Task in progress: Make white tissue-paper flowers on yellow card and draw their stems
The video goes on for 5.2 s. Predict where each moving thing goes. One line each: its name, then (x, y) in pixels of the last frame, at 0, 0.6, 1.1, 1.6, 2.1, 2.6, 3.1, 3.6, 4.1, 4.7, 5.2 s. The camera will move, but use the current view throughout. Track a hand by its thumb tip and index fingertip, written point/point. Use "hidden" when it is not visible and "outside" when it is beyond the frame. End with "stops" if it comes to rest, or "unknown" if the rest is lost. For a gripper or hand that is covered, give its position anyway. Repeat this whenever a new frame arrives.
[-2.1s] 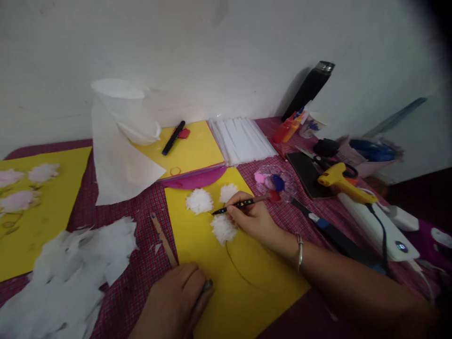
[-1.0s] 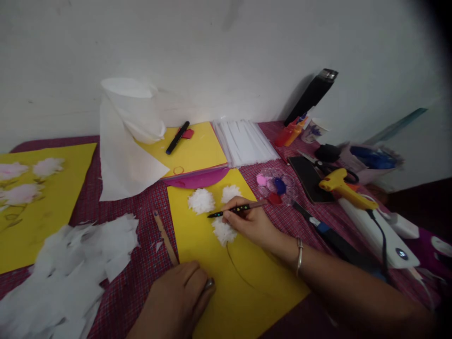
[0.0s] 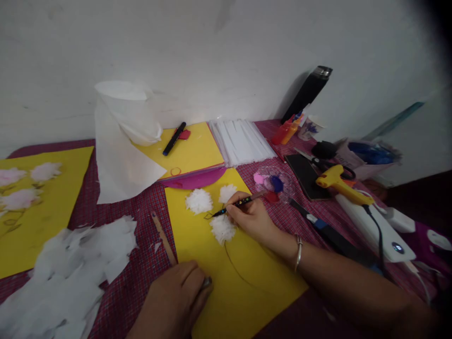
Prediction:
black brush pen: (237, 204) (235, 205) (236, 205) (236, 205) (236, 204) (259, 187) (260, 195) (252, 198) (237, 197) stops
left hand: (206, 281)/(201, 292) (208, 282)/(203, 291) (207, 281)/(203, 292) (207, 282)/(203, 293) (207, 282)/(202, 294) (198, 284)/(197, 290) (206, 285)/(207, 282) (206, 290)/(209, 285) (207, 291)/(210, 293) (206, 291)/(210, 298) (204, 292)/(210, 291)
right hand: (227, 207)/(229, 209) (223, 209)/(226, 210) (224, 210)/(227, 211) (225, 208)/(228, 210) (226, 207)/(229, 210) (254, 183)/(249, 188) (248, 198)/(249, 199) (241, 198)/(243, 201) (226, 199)/(229, 201) stops

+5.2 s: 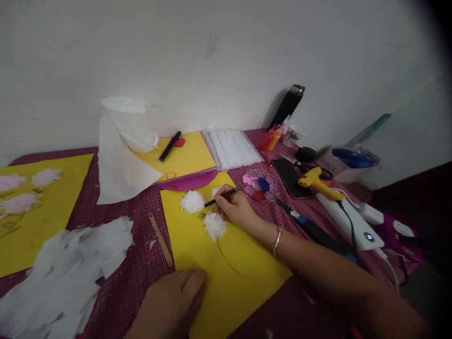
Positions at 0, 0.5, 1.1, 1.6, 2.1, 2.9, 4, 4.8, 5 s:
black brush pen: (225, 195) (228, 194) (224, 197) (225, 196) (226, 194) (226, 196) (225, 197) (259, 188) (259, 206)
right hand: (215, 196)/(218, 199) (219, 194)/(221, 197) (217, 197)/(219, 200) (217, 197)/(219, 201) (218, 194)/(219, 198) (218, 196)/(220, 199) (217, 198)/(219, 201) (256, 180)/(251, 188) (255, 201)/(256, 204)

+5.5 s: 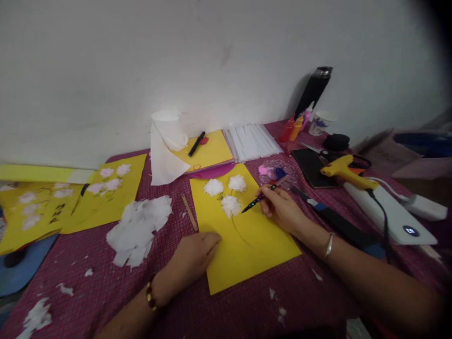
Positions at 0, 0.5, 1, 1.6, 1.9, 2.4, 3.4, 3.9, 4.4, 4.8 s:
black brush pen: (263, 195) (269, 189) (266, 188) (263, 176) (252, 180) (252, 181) stops
left hand: (217, 245)/(219, 247) (215, 246)/(219, 243) (215, 244)/(219, 242) (212, 240)/(217, 234) (210, 249)/(216, 253) (210, 259)/(222, 253) unknown
right hand: (261, 187)/(259, 196) (271, 182)/(267, 188) (265, 186)/(263, 187) (256, 175)/(258, 179) (243, 181)/(244, 182) (242, 183)/(243, 185) stops

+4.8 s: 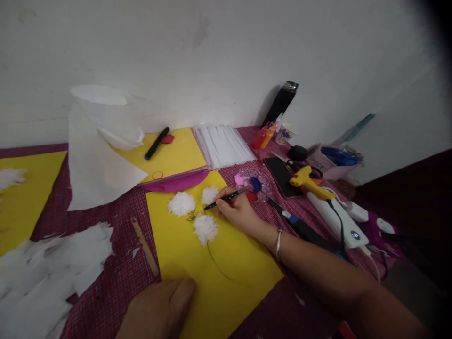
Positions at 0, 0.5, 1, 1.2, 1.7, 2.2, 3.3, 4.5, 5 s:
black brush pen: (227, 198) (226, 197) (225, 197) (224, 197) (226, 197) (228, 197) (245, 206) (235, 206) (240, 203)
left hand: (173, 305)/(191, 293) (170, 303)/(185, 304) (173, 300)/(185, 303) (174, 300)/(187, 302) (175, 298)/(186, 302) (174, 299)/(186, 304) (190, 292)/(191, 286) unknown
right hand: (217, 202)/(219, 203) (215, 201)/(216, 203) (214, 202)/(214, 202) (213, 202)/(213, 202) (217, 201)/(219, 203) (218, 200)/(219, 202) (236, 202)/(236, 208) (228, 209)/(229, 210) (232, 205)/(236, 206)

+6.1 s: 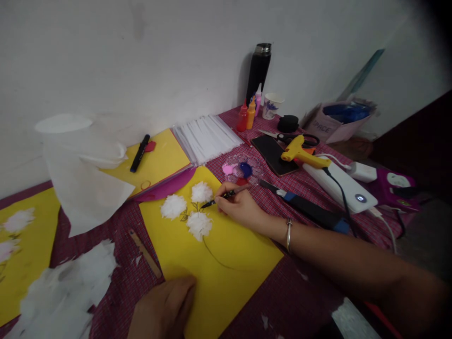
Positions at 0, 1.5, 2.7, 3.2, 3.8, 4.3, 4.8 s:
black brush pen: (224, 197) (244, 188) (242, 221) (229, 234) stops
right hand: (216, 199)/(219, 200) (240, 179)/(231, 190) (234, 219)/(238, 224) (223, 236)/(223, 234) (224, 234)/(226, 236) stops

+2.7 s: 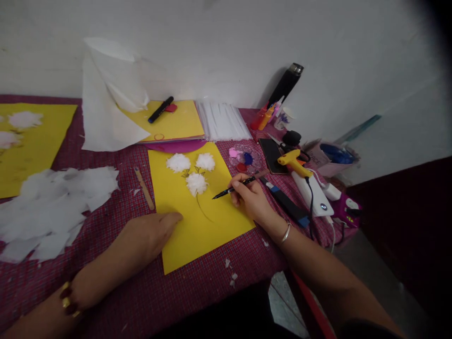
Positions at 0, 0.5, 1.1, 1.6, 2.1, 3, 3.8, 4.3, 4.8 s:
black brush pen: (237, 186) (223, 192) (224, 192) (223, 192) (223, 192) (226, 191) (230, 186) (223, 192) (219, 191)
right hand: (232, 181)/(232, 188) (219, 191)/(218, 191) (220, 191)/(220, 194) (218, 191)/(219, 194) (218, 192)/(219, 194) (221, 189)/(223, 193) (225, 185)/(226, 190) (218, 191)/(220, 192) (214, 191)/(214, 192)

